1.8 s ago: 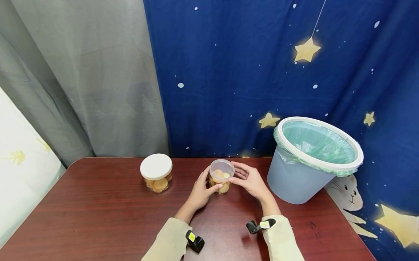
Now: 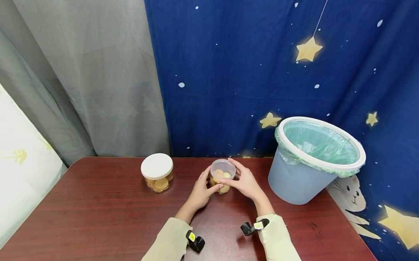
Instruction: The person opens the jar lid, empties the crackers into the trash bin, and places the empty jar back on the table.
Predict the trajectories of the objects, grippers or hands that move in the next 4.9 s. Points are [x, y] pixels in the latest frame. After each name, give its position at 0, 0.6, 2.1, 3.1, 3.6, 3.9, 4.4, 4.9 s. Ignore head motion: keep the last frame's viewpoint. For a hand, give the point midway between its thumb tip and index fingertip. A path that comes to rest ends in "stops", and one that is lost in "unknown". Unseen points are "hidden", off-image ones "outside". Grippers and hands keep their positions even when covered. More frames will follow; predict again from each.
translucent round jar lid: [223, 169] [223, 169] [223, 169] [223, 168] [232, 164] [242, 162] [246, 165] [245, 171]
right hand: [222, 169] [226, 172] [216, 168] [216, 167] [226, 162] [236, 161] [240, 163] [239, 169]

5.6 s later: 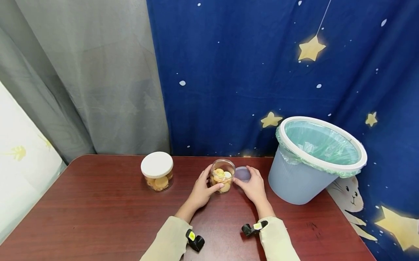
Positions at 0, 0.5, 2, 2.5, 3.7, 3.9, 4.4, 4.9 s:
small clear plastic cracker jar: [222, 176] [222, 176] [222, 176] [222, 176] [222, 176] [222, 175] [226, 173] [236, 147]
left hand: [215, 174] [215, 174] [215, 173] [215, 174] [217, 174] [219, 174] [223, 171] [233, 146]
right hand: [237, 173] [237, 174] [242, 176] [291, 166] [354, 151] [354, 151] [353, 153] [350, 153]

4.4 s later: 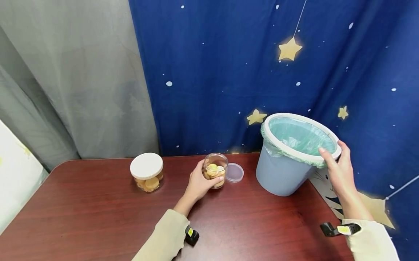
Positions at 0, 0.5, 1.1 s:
small clear plastic cracker jar: [215, 170] [224, 144] [248, 121]
left hand: [213, 169] [221, 143] [244, 121]

